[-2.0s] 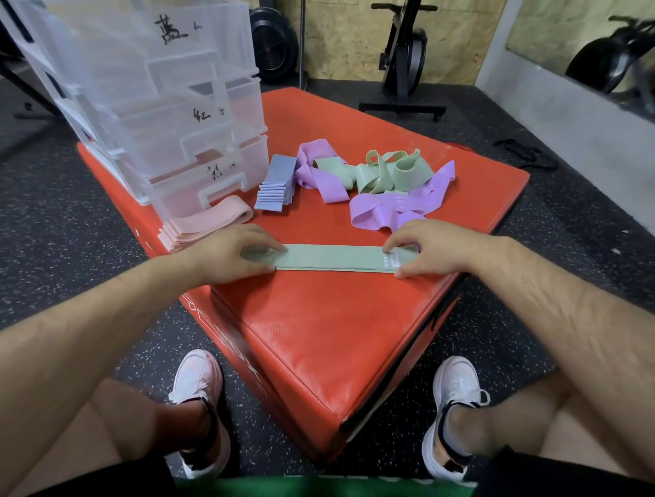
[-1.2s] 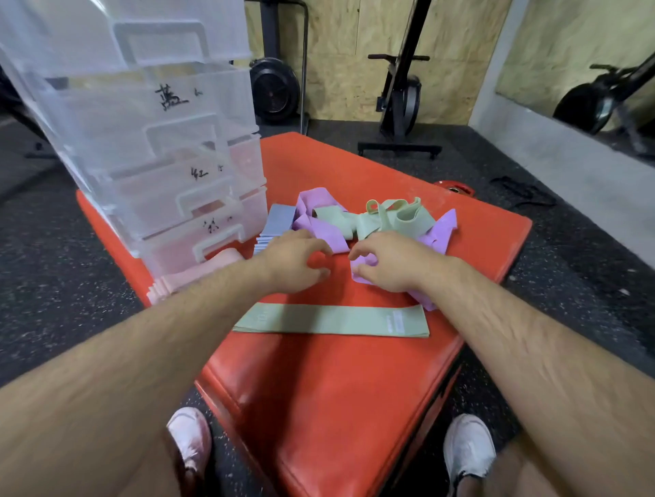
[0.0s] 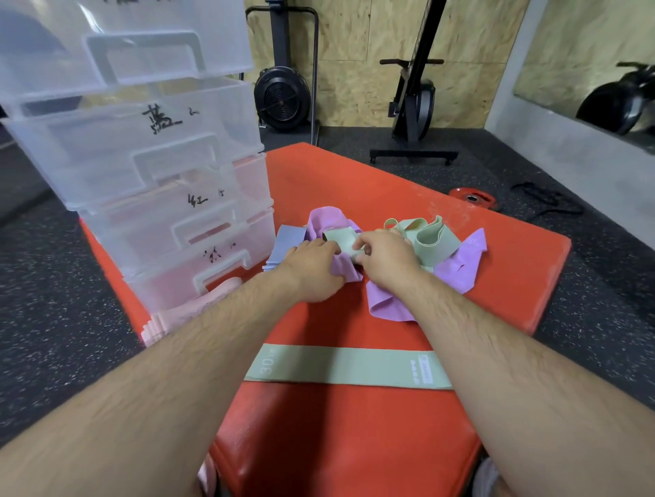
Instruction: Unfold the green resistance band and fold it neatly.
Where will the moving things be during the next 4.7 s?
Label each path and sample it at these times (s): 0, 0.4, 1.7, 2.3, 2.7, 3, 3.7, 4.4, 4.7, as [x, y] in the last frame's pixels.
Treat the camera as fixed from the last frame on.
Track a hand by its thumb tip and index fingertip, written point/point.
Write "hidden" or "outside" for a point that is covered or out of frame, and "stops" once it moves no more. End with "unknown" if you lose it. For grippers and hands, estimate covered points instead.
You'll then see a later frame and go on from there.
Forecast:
green resistance band: [346, 242] [369, 232] [374, 246] [382, 230] [365, 239] [344, 244] [325, 225] [332, 240] [338, 280]
purple resistance band: [331, 227] [339, 208] [344, 246] [329, 276] stops
left hand: [341, 274]/[335, 252] [344, 232]/[330, 212] [363, 234]/[358, 231] [337, 216]/[320, 212] [363, 181]/[361, 197] [319, 204]/[325, 209] [275, 198]/[278, 201] [227, 204]/[226, 207] [237, 258]/[228, 262]
right hand: [358, 255]/[353, 250] [376, 191]/[365, 191] [379, 255]/[376, 216] [398, 198]/[397, 201] [358, 210]/[352, 200] [338, 219]/[336, 191] [348, 240]/[352, 239] [408, 253]/[413, 266] [437, 279]/[432, 274]

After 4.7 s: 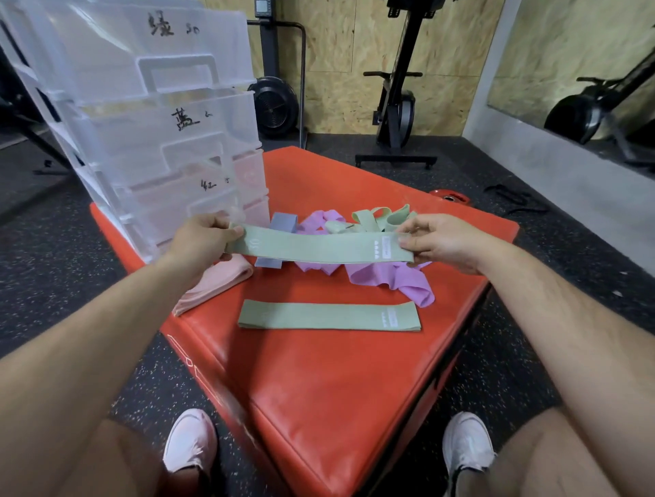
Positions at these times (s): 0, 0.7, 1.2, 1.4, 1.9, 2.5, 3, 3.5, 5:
green resistance band: [322, 247] [329, 313] [331, 314] [332, 316] [333, 315] [333, 315] [333, 315] [333, 315] hidden
green resistance band: hidden [352, 241] [352, 241] [352, 241] [346, 232] [352, 218] [335, 211] [328, 222] [331, 315]
left hand: [241, 230]/[235, 232] [252, 306]/[249, 296] [265, 332]/[280, 311] [275, 336]/[280, 309] [340, 251]/[340, 240] [326, 207]/[343, 203] [290, 193]/[303, 183] [247, 205]/[248, 193] [302, 321]/[303, 299]
right hand: [399, 244]/[396, 241] [404, 311]/[399, 311] [404, 337]/[387, 311] [398, 336]/[387, 311] [366, 249]/[352, 253] [353, 215]/[339, 187] [343, 225]/[348, 223] [396, 238]/[393, 229] [370, 319]/[361, 292]

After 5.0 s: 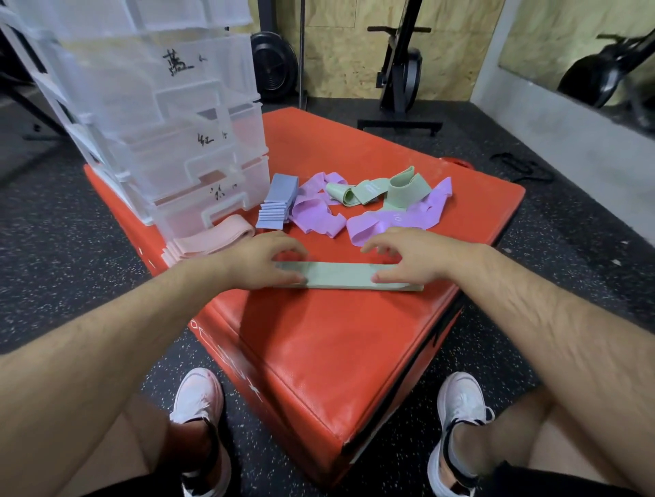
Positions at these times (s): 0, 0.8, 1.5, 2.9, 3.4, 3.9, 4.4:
green resistance band: [346, 193] [340, 185] [338, 176] [338, 255] [335, 274] [341, 274] [336, 273]
left hand: [303, 280]/[304, 259] [328, 201]/[330, 195] [325, 143]/[323, 154] [268, 236]/[260, 229] [273, 265]/[268, 255] [297, 290]/[306, 264] [352, 232]/[350, 215]
right hand: [372, 278]/[363, 252] [340, 206]/[340, 210] [357, 172]/[354, 163] [394, 244]/[401, 246] [380, 269]/[386, 259] [390, 294]/[379, 265] [368, 206]/[375, 215]

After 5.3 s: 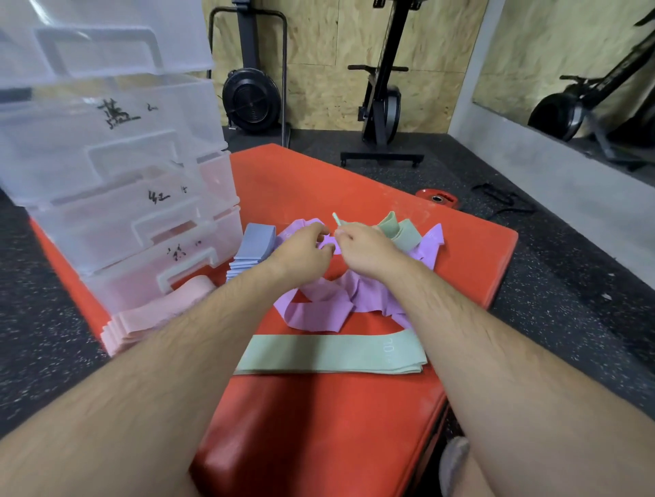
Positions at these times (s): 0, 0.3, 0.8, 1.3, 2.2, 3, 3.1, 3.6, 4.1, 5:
green resistance band: [348, 224] [322, 222] [318, 237] [308, 231] [315, 350] stops
green resistance band: [396, 232] [396, 232] [396, 232] [396, 232] [396, 232] [396, 232] [396, 232] [353, 241] [344, 228] [311, 300]
left hand: [327, 244]/[329, 239] [305, 202]/[307, 208] [293, 217]/[304, 218] [212, 200]/[220, 198] [226, 337]/[238, 330] [297, 336]/[292, 307] [314, 315]/[311, 293] [349, 266]/[349, 242] [315, 219]/[320, 223] [234, 326]/[234, 311]
right hand: [341, 232]/[342, 253] [318, 233]/[308, 245] [324, 241]/[322, 238] [388, 249]/[388, 254] [402, 343]/[401, 325] [357, 318]/[354, 294] [363, 292]/[361, 280] [375, 248]/[363, 252] [377, 223]/[358, 209] [390, 311]/[402, 303]

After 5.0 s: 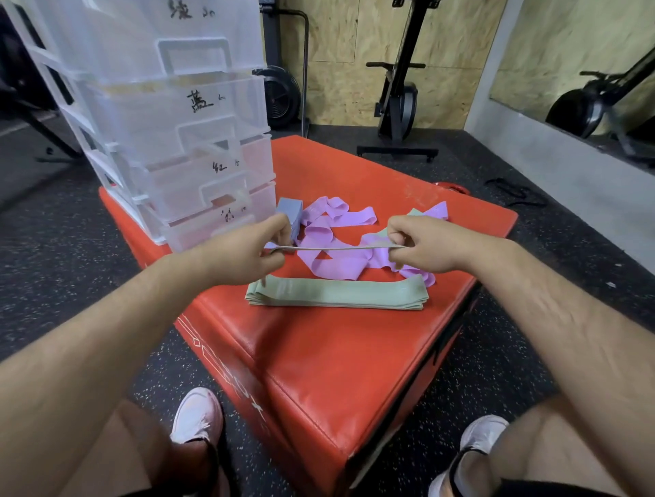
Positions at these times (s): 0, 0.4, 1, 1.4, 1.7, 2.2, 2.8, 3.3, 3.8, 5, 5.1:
green resistance band: [336, 247] [336, 262] [339, 290] [335, 291] [341, 290] stops
green resistance band: [401, 222] [401, 222] [401, 222] [401, 222] [401, 222] [401, 222] [373, 222] [366, 167] [362, 190] [340, 187] [338, 189]
left hand: [280, 258]/[281, 248] [270, 281]/[276, 260] [274, 313]/[283, 289] [279, 304]/[283, 285] [295, 302]/[296, 283] [368, 248]/[374, 233] [366, 234]/[367, 231] [377, 185]/[358, 168] [333, 179]/[346, 163] [323, 169]/[328, 176] [316, 166]/[321, 173]
right hand: [398, 254]/[407, 246] [404, 264]/[401, 263] [413, 283]/[401, 289] [389, 314]/[378, 284] [379, 302]/[377, 281] [408, 226]/[393, 228] [375, 235]/[381, 238] [382, 154]/[377, 154] [392, 172]/[389, 176] [339, 190]/[330, 168] [332, 190]/[328, 182]

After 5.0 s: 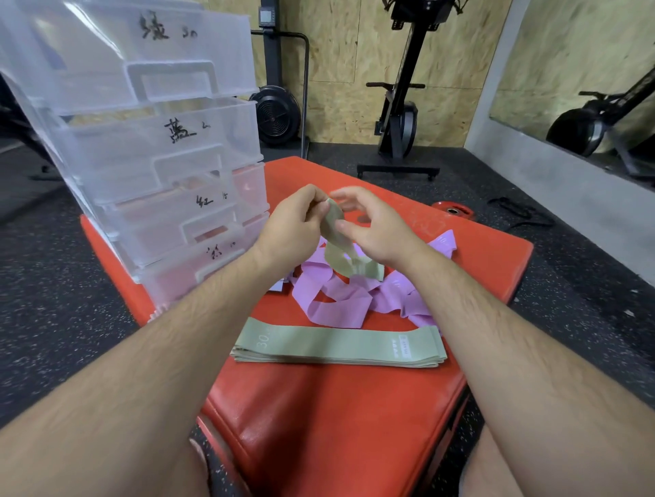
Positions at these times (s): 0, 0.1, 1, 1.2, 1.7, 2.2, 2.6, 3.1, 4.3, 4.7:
stack of green resistance bands: [339, 346] [339, 346] [339, 346] [339, 346] [339, 346] [339, 346] [341, 347] [349, 350] [409, 358] [398, 360]
green resistance band: [341, 244] [339, 246] [343, 229] [348, 250] [342, 363] [335, 360] [344, 360] [355, 367] [431, 372] [418, 380]
left hand: [321, 205]/[326, 213] [313, 202]/[319, 210] [244, 188]/[252, 196] [246, 215]/[250, 224] [249, 320]/[254, 314] [255, 341]/[259, 334] [295, 369]/[302, 327] [325, 368]/[326, 335] [398, 382]/[408, 352] [368, 349]/[358, 336]
right hand: [340, 228]/[329, 204] [332, 227]/[328, 218] [412, 250]/[412, 249] [426, 259]/[424, 257] [426, 327]/[414, 322] [417, 347]/[405, 346] [390, 373]/[376, 329] [427, 306]/[433, 300] [488, 335]/[485, 328] [437, 322]/[442, 319]

